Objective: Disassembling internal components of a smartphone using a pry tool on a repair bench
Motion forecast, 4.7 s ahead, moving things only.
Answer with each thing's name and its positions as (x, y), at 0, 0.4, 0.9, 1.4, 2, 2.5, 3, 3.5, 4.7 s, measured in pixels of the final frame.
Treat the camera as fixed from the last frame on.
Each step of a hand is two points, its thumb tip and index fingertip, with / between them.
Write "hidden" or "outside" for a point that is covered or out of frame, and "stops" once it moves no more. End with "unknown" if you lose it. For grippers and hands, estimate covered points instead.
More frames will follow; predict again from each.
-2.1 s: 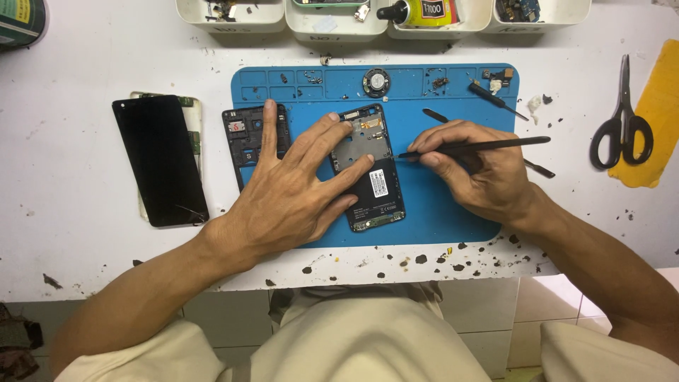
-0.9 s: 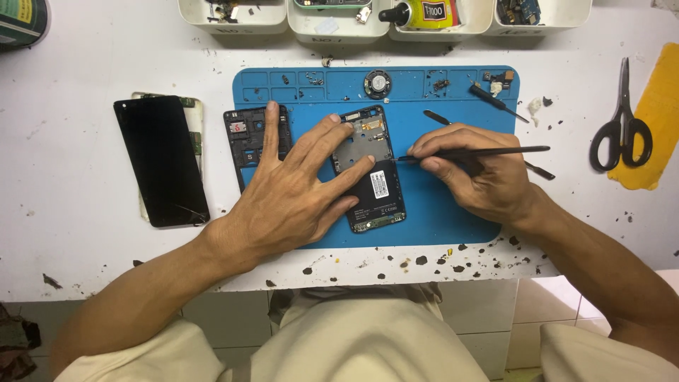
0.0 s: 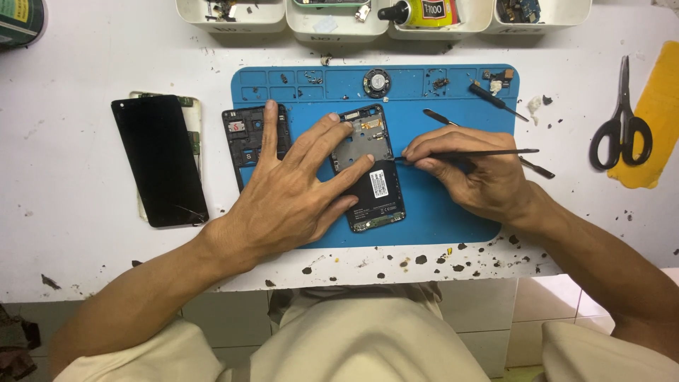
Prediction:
black tweezers: (467, 154) (470, 156) (462, 167) (459, 178) (461, 167) (462, 133) (463, 129) (462, 129) (461, 138)
right hand: (416, 163)/(412, 154) (421, 164)/(417, 155) (414, 170)/(411, 163) (413, 180)/(408, 171) (414, 173)/(410, 163) (415, 148)/(413, 145) (415, 148)/(412, 143) (416, 147)/(412, 148) (412, 156)/(410, 145)

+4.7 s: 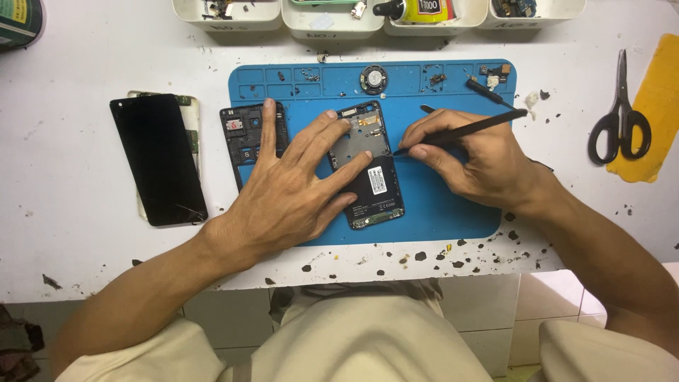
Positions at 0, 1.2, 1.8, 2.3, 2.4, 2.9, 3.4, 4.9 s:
black tweezers: (458, 133) (452, 105) (467, 105) (477, 117) (477, 117) (461, 135) (455, 134) (446, 112)
left hand: (357, 196)/(366, 157) (357, 196)/(367, 155) (356, 195)/(366, 154) (371, 188)/(387, 158) (371, 185)/(384, 158) (369, 192)/(374, 149) (369, 190)/(373, 150) (369, 190)/(378, 153)
right hand: (409, 152)/(408, 141) (409, 134)/(406, 132) (423, 133)/(415, 128) (430, 137)/(426, 129) (428, 139)/(424, 128) (413, 151)/(411, 140) (409, 148)/(408, 144) (405, 141)/(403, 134)

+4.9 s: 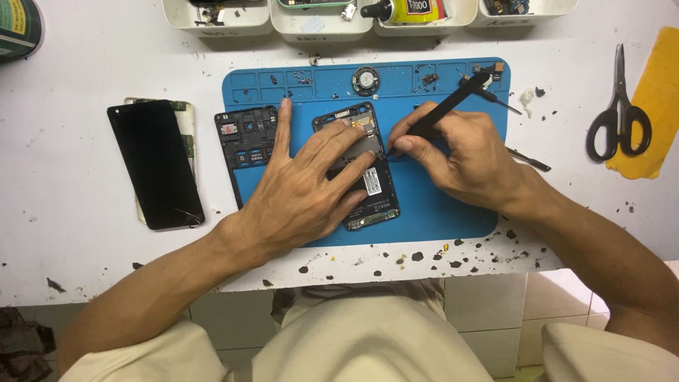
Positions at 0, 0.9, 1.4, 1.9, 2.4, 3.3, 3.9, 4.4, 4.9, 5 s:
black tweezers: (438, 112) (432, 104) (445, 120) (441, 109) (451, 134) (458, 141) (451, 128) (446, 115) (454, 122) (459, 123)
left hand: (364, 191)/(371, 155) (363, 189)/(371, 154) (363, 189)/(369, 155) (367, 167)/(373, 154) (373, 155)/(376, 155) (383, 147)/(377, 150) (369, 163)/(371, 151) (368, 160)/(372, 152) (375, 153)/(373, 158) (377, 155)/(370, 161)
right hand: (398, 142)/(396, 136) (394, 136)/(392, 134) (402, 139)/(400, 135) (398, 135)/(399, 133) (402, 149)/(399, 142) (411, 159)/(411, 142) (406, 153)/(414, 137) (406, 140)/(413, 130) (412, 142)/(421, 133) (416, 144)/(424, 134)

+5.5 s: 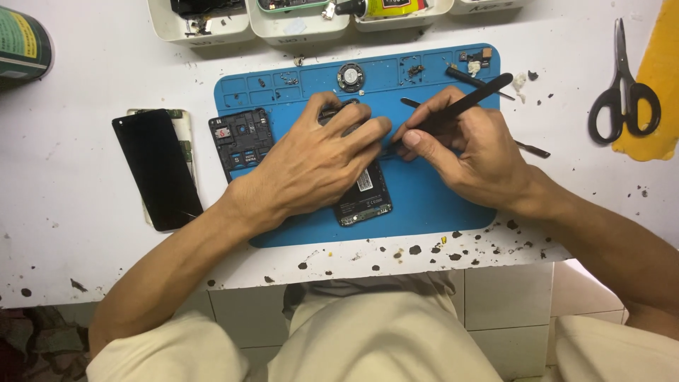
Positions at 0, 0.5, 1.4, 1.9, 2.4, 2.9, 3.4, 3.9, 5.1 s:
black tweezers: (447, 115) (447, 111) (435, 146) (432, 109) (436, 135) (435, 116) (439, 118) (439, 120) (471, 123)
left hand: (368, 143)/(373, 136) (360, 143)/(375, 135) (362, 141)/(363, 145) (365, 140)/(366, 141) (360, 176)/(353, 139) (355, 183)/(348, 141) (353, 182)/(346, 141) (352, 182)/(347, 141) (354, 181)/(347, 135)
right hand: (406, 139)/(411, 127) (406, 136)/(411, 124) (391, 160)/(398, 146) (393, 138)/(400, 126) (389, 154)/(395, 142) (395, 139)/(398, 135) (395, 140)/(403, 131) (395, 141)/(402, 130) (423, 153)/(426, 134)

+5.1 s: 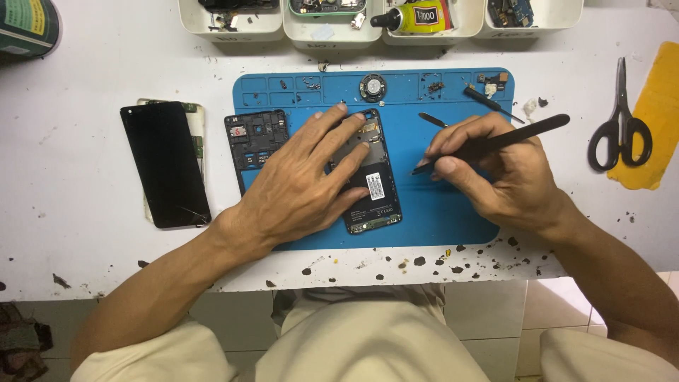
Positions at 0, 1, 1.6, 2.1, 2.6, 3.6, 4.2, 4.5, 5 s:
black tweezers: (491, 143) (432, 161) (407, 132) stops
left hand: (368, 190)/(367, 145) (358, 230)/(359, 136) (362, 214)/(357, 135) (368, 213)/(356, 134) stops
right hand: (442, 168)/(447, 150) (432, 193)/(427, 143) (412, 186)/(415, 153) (387, 173)/(387, 156) (391, 155)/(400, 155) (392, 157)/(400, 161) (393, 162)/(388, 148) (388, 159)/(393, 153) (392, 158)/(398, 157)

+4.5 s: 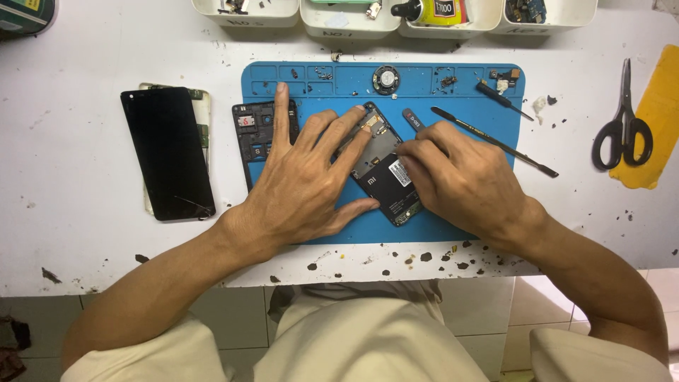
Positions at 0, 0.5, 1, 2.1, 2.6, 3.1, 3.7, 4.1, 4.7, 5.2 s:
left hand: (377, 206)/(367, 125) (378, 207)/(369, 127) (379, 207)/(368, 127) (383, 198)/(372, 127) (365, 183)/(376, 128) (357, 173)/(372, 126) (360, 170)/(369, 130) (376, 179)/(370, 128) stops
right hand: (401, 153)/(406, 147) (404, 152)/(411, 151) (408, 150)/(411, 153) (408, 164)/(406, 145) (401, 165)/(409, 163) (394, 171)/(404, 158) (392, 164)/(400, 159) stops

